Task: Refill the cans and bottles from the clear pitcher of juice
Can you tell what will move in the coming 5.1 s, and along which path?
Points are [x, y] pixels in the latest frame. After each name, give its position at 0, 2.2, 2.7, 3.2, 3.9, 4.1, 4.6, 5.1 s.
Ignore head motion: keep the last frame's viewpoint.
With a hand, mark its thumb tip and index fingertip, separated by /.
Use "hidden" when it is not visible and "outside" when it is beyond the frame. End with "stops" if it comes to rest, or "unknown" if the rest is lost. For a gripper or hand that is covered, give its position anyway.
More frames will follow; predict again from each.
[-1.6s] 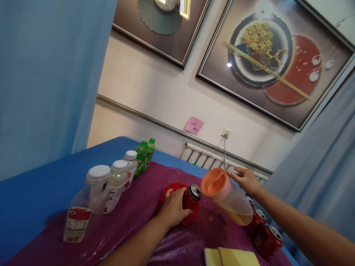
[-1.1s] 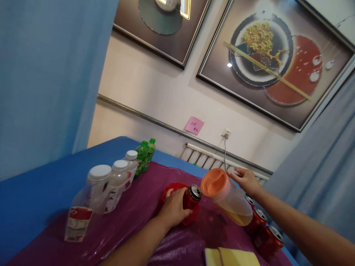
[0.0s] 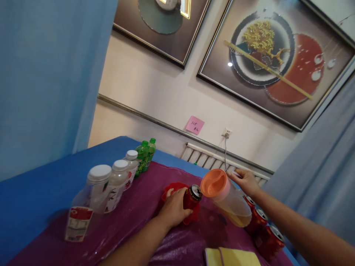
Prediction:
red can with black top band: [192, 199] [189, 194] [188, 193] [190, 193] [205, 206] [230, 216] [288, 261] outside
left hand: [190, 212]/[191, 192] [190, 204]/[189, 184] [189, 203]/[188, 184] [192, 202]/[189, 182] [203, 215]/[202, 190] [206, 214]/[203, 188] [203, 201]/[199, 187] [199, 203]/[199, 189]
right hand: [226, 173]/[239, 182] [247, 189]/[243, 199] [224, 224]/[222, 224] [209, 226]/[210, 232] [203, 213]/[209, 195] [226, 222]/[230, 205] [283, 253]/[292, 252] outside

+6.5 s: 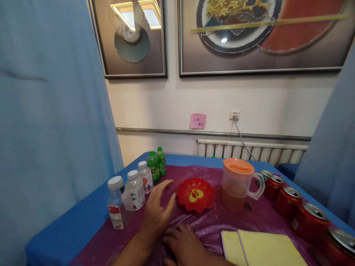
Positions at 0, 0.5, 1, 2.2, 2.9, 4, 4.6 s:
clear bottle with red label: [119, 205] [117, 204] [139, 199] [191, 181] stops
white bottle cap: [115, 183] [113, 182] [126, 178] [208, 187] stops
left hand: [172, 194]/[171, 182] [131, 203]/[112, 203] [147, 201]/[134, 200] [182, 188]/[187, 176] stops
right hand: outside/[159, 245] [184, 213]/[182, 224] [181, 212]/[179, 226] [205, 189]/[206, 182] [207, 189]/[207, 178] stops

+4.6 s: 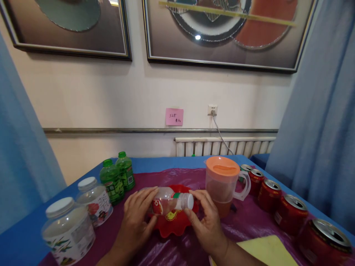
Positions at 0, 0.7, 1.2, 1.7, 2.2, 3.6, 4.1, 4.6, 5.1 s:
clear bottle with red label: [165, 200] [165, 201] [165, 201] [165, 202] [166, 202] [156, 194] [162, 200] [157, 191] [151, 182]
white bottle cap: [188, 202] [188, 202] [188, 202] [188, 202] [189, 202] [193, 200] outside outside outside
left hand: [153, 210]/[158, 191] [153, 210]/[158, 191] [153, 210]/[159, 192] [154, 211]/[158, 191] [154, 211]/[159, 192] [157, 206]/[149, 187] [163, 210]/[157, 194] [158, 201]/[151, 185] [153, 191]/[148, 179]
right hand: [188, 210]/[189, 194] [187, 210]/[187, 194] [189, 210]/[188, 194] [187, 211]/[188, 193] [187, 209]/[189, 197] [191, 207]/[192, 192] outside/[182, 260] outside outside

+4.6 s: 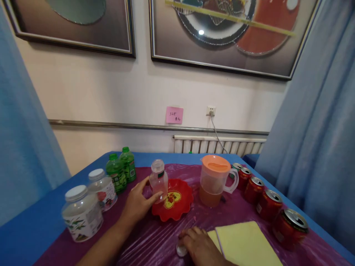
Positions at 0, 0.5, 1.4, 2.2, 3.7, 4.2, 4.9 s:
clear pitcher with orange lid: [214, 181] [214, 181] [214, 181] [208, 181] [205, 165] stops
clear bottle with red label: [159, 183] [154, 175] [174, 183] [172, 187] stops
white bottle cap: [181, 249] [182, 251] [183, 241] hidden hidden hidden hidden
left hand: [160, 191]/[153, 177] [156, 182]/[150, 172] [173, 195]/[169, 181] [173, 200]/[170, 189] stops
right hand: outside/[178, 248] outside/[177, 249] [235, 186]/[240, 181] [220, 158]/[226, 170] [199, 140]/[215, 144] stops

